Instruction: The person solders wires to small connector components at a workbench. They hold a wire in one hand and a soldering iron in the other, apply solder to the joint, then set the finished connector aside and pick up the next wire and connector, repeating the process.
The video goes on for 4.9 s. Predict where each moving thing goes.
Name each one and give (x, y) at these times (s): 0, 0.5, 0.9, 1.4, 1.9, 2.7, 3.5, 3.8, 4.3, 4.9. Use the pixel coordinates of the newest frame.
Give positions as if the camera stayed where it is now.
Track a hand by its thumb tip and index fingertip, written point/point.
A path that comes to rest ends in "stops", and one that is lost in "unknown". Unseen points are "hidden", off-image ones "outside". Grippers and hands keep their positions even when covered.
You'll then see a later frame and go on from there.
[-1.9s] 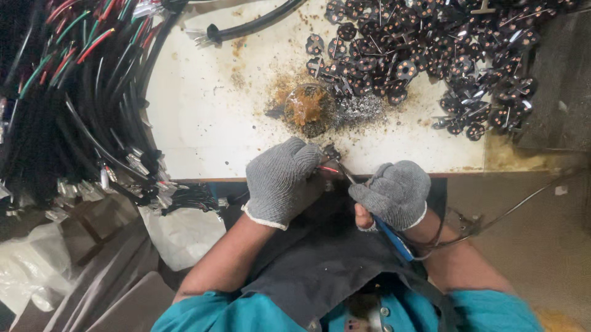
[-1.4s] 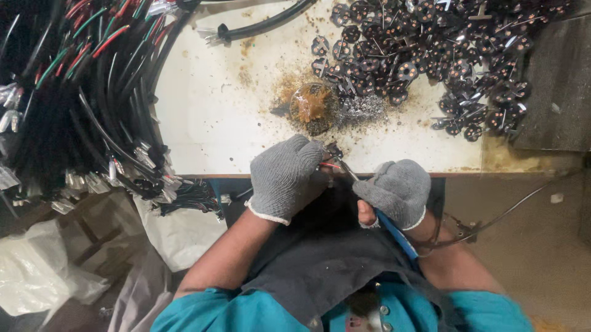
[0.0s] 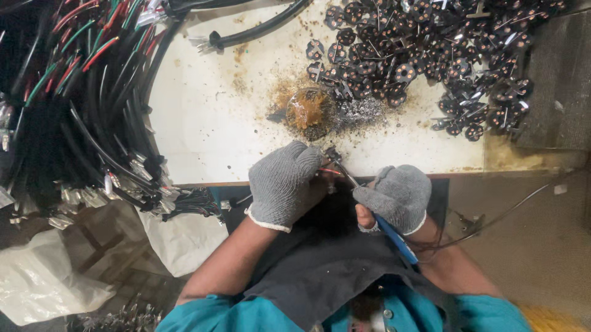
blue-handled soldering iron: (377, 216) (384, 218) (385, 215) (391, 217) (395, 185) (376, 171) (382, 172) (382, 178) (412, 181) (397, 188)
black cable with red and green wires: (300, 177) (300, 180) (299, 180) (300, 181) (296, 177) (300, 181) (299, 180) (300, 183) (303, 199) (306, 195)
left hand: (326, 177)/(319, 164) (326, 177)/(320, 165) (327, 177)/(319, 166) (330, 177)/(322, 168) (329, 170)/(318, 166) (326, 172)/(322, 163) (330, 182)/(317, 169) (333, 186)/(324, 164) (329, 196)/(325, 195) (331, 197)/(325, 192)
right hand: (354, 206)/(352, 196) (363, 208)/(362, 199) (361, 207)/(362, 195) (368, 212)/(371, 201) (364, 179)/(362, 174) (345, 167)/(343, 158) (326, 173)/(339, 167) (331, 177)/(337, 174) (365, 181)/(366, 175) (345, 188)/(353, 183)

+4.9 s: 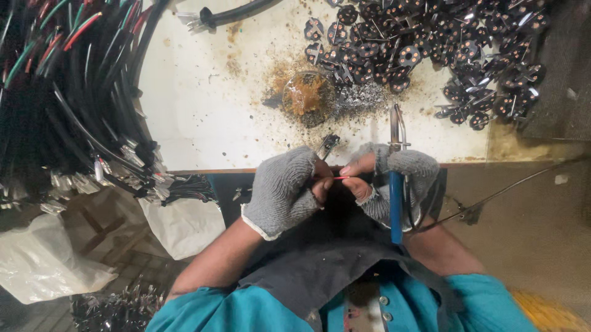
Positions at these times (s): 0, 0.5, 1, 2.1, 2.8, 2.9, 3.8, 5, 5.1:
blue-handled soldering iron: (396, 177) (397, 179) (400, 162) (389, 166) (389, 179) (385, 178) (364, 163) (372, 204) (372, 204)
black cable with red and green wires: (303, 184) (303, 183) (237, 118) (236, 155) (300, 192) (298, 191) (293, 165) stops
round black connector: (331, 141) (327, 139) (259, 63) (243, 97) (339, 165) (342, 161) (331, 143) stops
left hand: (328, 185)/(322, 180) (333, 185)/(321, 181) (276, 107)/(260, 110) (276, 137)/(262, 147) (331, 209)/(328, 204) (325, 198)/(316, 190) (320, 159)/(312, 151) (323, 153)/(316, 149) (325, 155)/(316, 150)
right hand: (343, 177)/(351, 172) (345, 180)/(349, 175) (364, 155)/(369, 146) (344, 147)/(357, 146) (337, 169)/(346, 154) (339, 166)/(354, 162) (333, 159)/(338, 143) (355, 194)/(350, 178) (354, 191)/(350, 176)

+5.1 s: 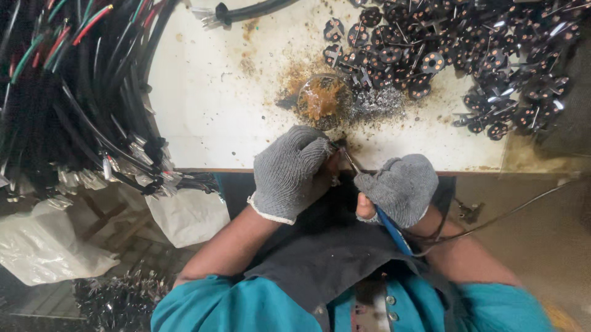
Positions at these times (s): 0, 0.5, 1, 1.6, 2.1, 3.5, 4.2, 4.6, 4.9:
blue-handled soldering iron: (379, 207) (389, 205) (375, 203) (385, 206) (398, 191) (381, 171) (462, 162) (464, 108) (422, 161)
left hand: (335, 157)/(327, 152) (333, 157)/(329, 150) (335, 158)/(327, 154) (334, 155)/(327, 153) (331, 158)/(327, 153) (332, 157)/(330, 148) (355, 180)/(353, 120) (331, 171)/(323, 163) (335, 166)/(335, 148)
right hand: (362, 193)/(358, 177) (365, 194)/(366, 177) (361, 192)/(356, 181) (365, 197)/(363, 182) (379, 185)/(382, 167) (352, 153)/(346, 144) (406, 138)/(454, 132) (417, 94)/(474, 73) (377, 155)/(384, 146)

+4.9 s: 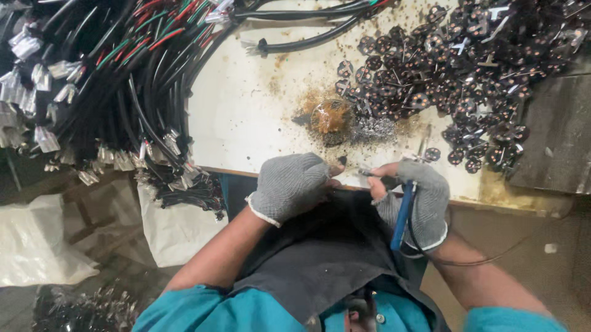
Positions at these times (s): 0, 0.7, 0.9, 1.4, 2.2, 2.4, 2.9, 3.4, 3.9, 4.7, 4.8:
blue-handled soldering iron: (410, 188) (386, 188) (385, 190) (387, 187) (388, 183) (393, 182) (387, 185) (391, 181) (395, 183) (394, 214) (391, 216)
round black connector: (364, 172) (342, 179) (341, 184) (340, 182) (342, 181) (344, 181) (342, 186) (341, 182) (344, 186) (346, 190) (344, 192)
left hand: (334, 186)/(336, 171) (329, 187)/(327, 182) (330, 194)/(332, 180) (330, 196)/(345, 170) (332, 195)/(338, 173) (335, 195)/(339, 175) (331, 189)/(343, 181) (328, 195)/(334, 176) (333, 210)/(335, 179) (331, 201)/(340, 185) (332, 199)/(340, 187)
right hand: (372, 180)/(378, 172) (342, 183)/(349, 164) (342, 188)/(345, 171) (343, 184)/(350, 169) (344, 188)/(354, 174) (343, 186)/(351, 175) (343, 193)/(352, 178) (346, 188)/(351, 175) (349, 194)/(351, 176) (352, 197)/(354, 191) (348, 195)/(349, 188)

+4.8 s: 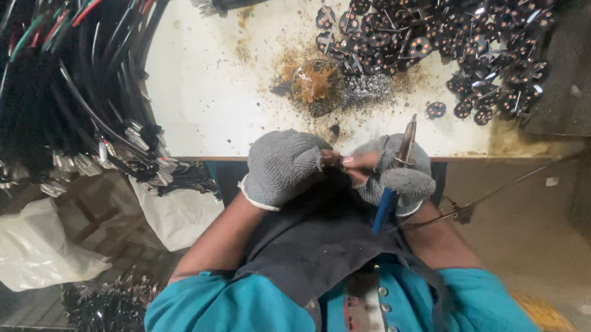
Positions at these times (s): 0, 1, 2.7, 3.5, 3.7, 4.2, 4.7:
blue-handled soldering iron: (393, 181) (388, 154) (375, 156) (397, 167) (395, 165) (399, 166) (401, 168)
round black connector: (340, 161) (337, 143) (339, 135) stops
black cable with red and green wires: hidden hidden outside (307, 181) (305, 179) stops
left hand: (328, 171)/(335, 157) (328, 159)/(329, 141) (9, 137)/outside (334, 182)/(331, 173) (332, 175)/(329, 174) (335, 180)/(339, 168) (333, 177)/(330, 169)
right hand: (344, 164)/(345, 157) (340, 147)/(356, 130) (336, 144)/(354, 145) (344, 172)/(344, 167) (344, 171)/(347, 165) (346, 173)/(356, 169) (349, 168)/(352, 164)

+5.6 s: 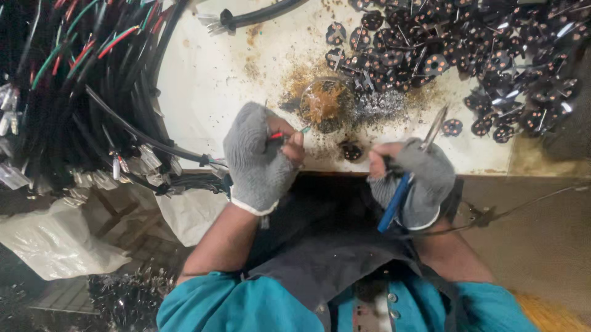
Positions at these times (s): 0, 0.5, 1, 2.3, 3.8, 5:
blue-handled soldering iron: (411, 172) (391, 181) (417, 188) (392, 220) (385, 218) (390, 218)
black cable with red and green wires: (266, 153) (266, 138) (306, 176) (312, 169) (314, 168) (317, 167)
left hand: (298, 137)/(287, 142) (293, 128)/(285, 123) (330, 179)/(326, 171) (336, 172)/(330, 158) (338, 172)/(333, 157) (343, 172)/(335, 156)
right hand: (384, 163)/(385, 156) (357, 173)/(367, 173) (383, 209)/(385, 167) (371, 204)/(368, 192) (375, 208)/(367, 192) (368, 201)/(371, 202)

